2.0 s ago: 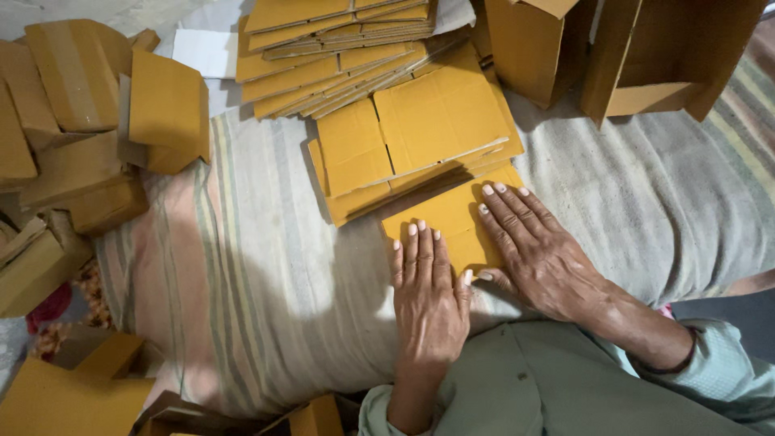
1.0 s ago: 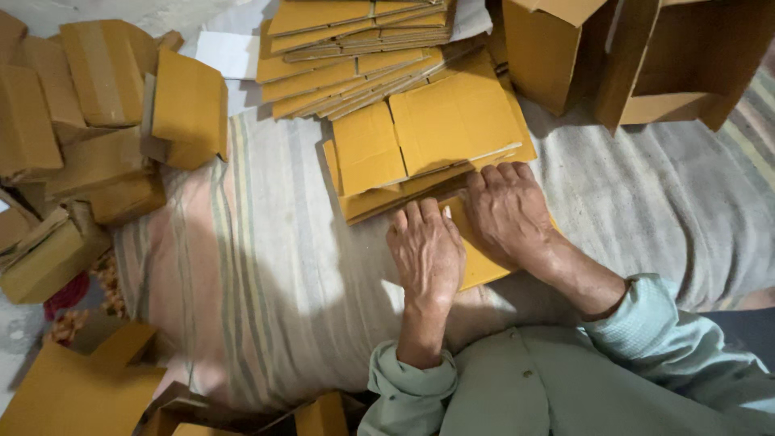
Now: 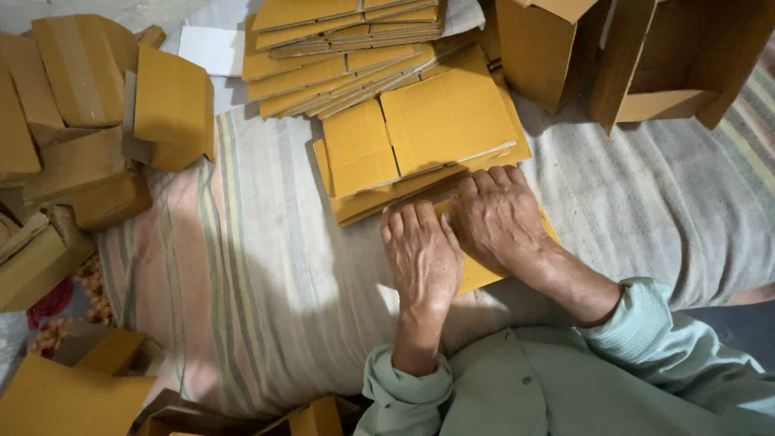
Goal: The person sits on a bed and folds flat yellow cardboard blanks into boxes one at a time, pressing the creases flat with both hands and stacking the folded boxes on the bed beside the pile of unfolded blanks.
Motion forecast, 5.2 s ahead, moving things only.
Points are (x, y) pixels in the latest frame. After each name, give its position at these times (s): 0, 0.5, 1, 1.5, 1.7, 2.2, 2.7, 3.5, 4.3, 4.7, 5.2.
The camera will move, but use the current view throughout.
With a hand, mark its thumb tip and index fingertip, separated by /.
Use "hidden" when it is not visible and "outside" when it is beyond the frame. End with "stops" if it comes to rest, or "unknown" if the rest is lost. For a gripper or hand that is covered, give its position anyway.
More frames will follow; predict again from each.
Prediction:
left hand: (446, 217)/(430, 212) (445, 225)/(434, 204) (445, 221)/(434, 206) (446, 226)/(434, 203) (447, 225)/(435, 202) (449, 227)/(435, 200) (450, 230)/(435, 198) (448, 225)/(434, 200) (449, 220)/(429, 204) (449, 228)/(435, 196) (451, 227)/(438, 198)
right hand: (454, 209)/(469, 194) (449, 223)/(445, 194) (448, 224)/(442, 193) (449, 226)/(446, 198) (449, 225)/(448, 198) (451, 222)/(455, 200) (451, 226)/(450, 196) (449, 224)/(446, 196) (454, 215)/(467, 198) (454, 223)/(457, 197) (453, 222)/(451, 194)

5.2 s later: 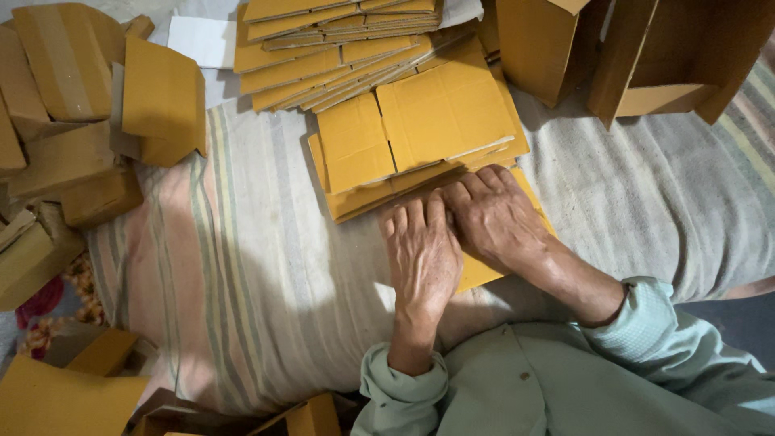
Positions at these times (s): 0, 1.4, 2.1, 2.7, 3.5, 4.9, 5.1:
right hand: (450, 218)/(449, 189) (454, 208)/(470, 191) (450, 217)/(450, 192) (452, 219)/(442, 185) (453, 220)/(445, 189) (454, 213)/(464, 190) (451, 222)/(449, 192)

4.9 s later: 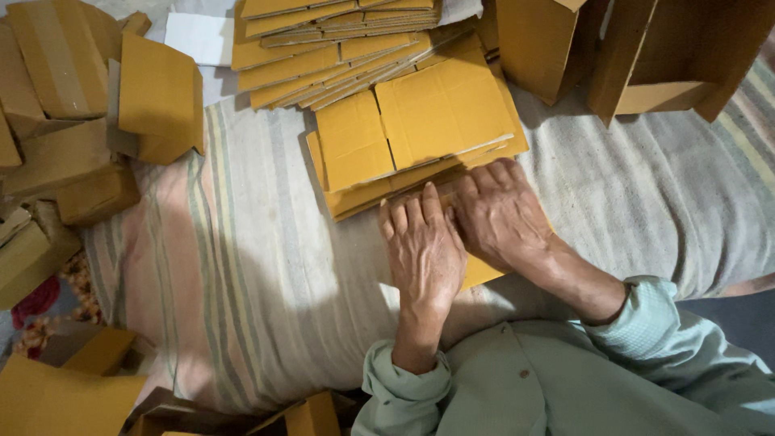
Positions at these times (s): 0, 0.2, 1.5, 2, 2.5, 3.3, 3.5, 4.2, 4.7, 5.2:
left hand: (448, 212)/(429, 189) (446, 213)/(430, 195) (444, 215)/(431, 201) (440, 210)/(422, 204) (441, 211)/(425, 207) (445, 205)/(423, 213) (442, 203)/(422, 212) (473, 285)/(437, 231) (460, 289)/(421, 242) (474, 291)/(442, 240)
right hand: (453, 211)/(463, 189) (450, 220)/(448, 190) (449, 215)/(453, 194) (449, 210)/(467, 193) (452, 210)/(464, 189) (465, 202)/(485, 168) (475, 234)/(494, 167) (467, 284)/(453, 215) (517, 268)/(510, 187) (496, 266)/(475, 215)

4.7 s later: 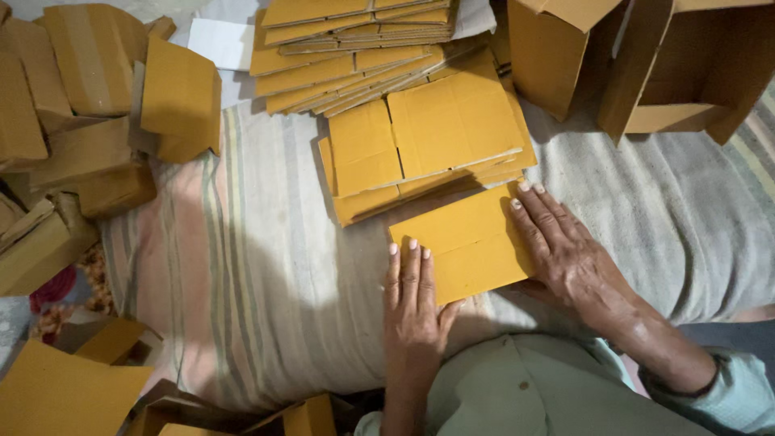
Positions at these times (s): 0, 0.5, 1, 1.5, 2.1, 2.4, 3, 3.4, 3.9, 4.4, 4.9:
left hand: (462, 299)/(425, 250) (476, 303)/(446, 250) (462, 301)/(425, 258) (476, 301)/(462, 253) stops
right hand: (521, 281)/(516, 200) (499, 279)/(480, 226) (518, 287)/(503, 219) (492, 293)/(473, 239) (490, 291)/(472, 240) (490, 296)/(472, 240) (488, 294)/(472, 239) (490, 296)/(473, 239) (494, 291)/(472, 240) (484, 296)/(472, 240) (484, 297)/(472, 239)

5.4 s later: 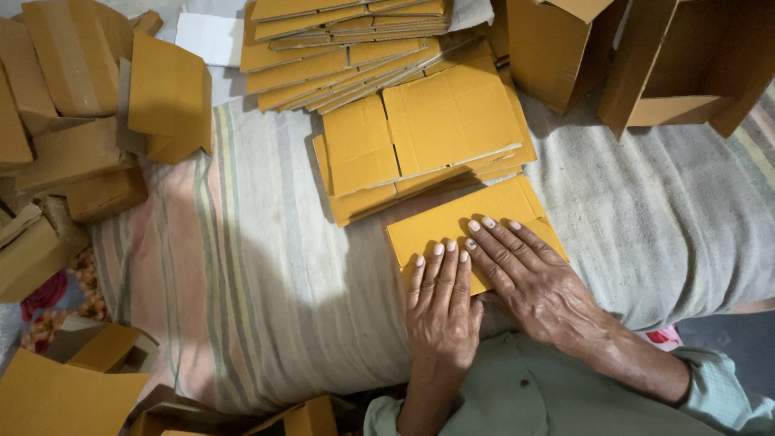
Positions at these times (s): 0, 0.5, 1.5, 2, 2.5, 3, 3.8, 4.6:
left hand: (480, 300)/(462, 252) (481, 300)/(461, 252) (483, 297)/(460, 252) (483, 299)/(445, 245) (470, 300)/(427, 252) (475, 294)/(443, 246) (478, 298)/(445, 243) (453, 277)/(431, 249)
right hand: (486, 295)/(471, 238) (486, 295)/(472, 238) (487, 291)/(473, 237) (513, 285)/(500, 226) (503, 305)/(505, 230) (471, 334)/(467, 252) (472, 334)/(475, 247) (488, 300)/(492, 229)

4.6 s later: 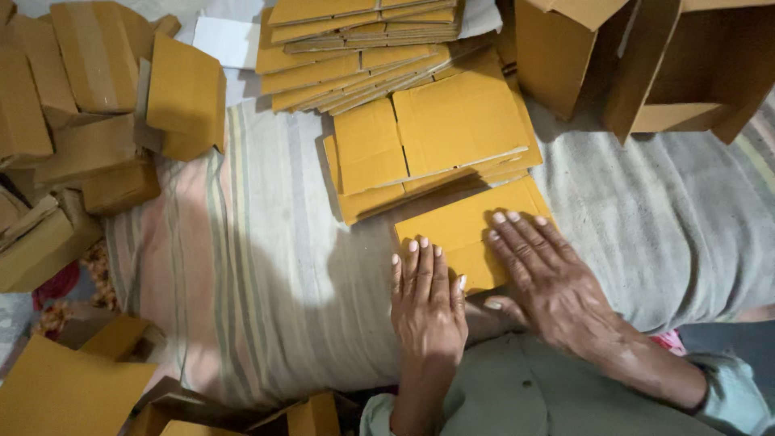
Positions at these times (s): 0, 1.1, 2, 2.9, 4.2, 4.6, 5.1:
left hand: (458, 277)/(436, 249) (455, 259)/(430, 229) (456, 226)/(440, 209) (449, 229)/(443, 200) (457, 225)/(442, 209) (456, 235)/(448, 197) (457, 235)/(445, 198)
right hand: (492, 300)/(497, 229) (497, 292)/(516, 223) (502, 283)/(516, 223) (456, 222)/(456, 198) (461, 223)/(470, 203) (461, 229)/(461, 199) (458, 234)/(456, 196)

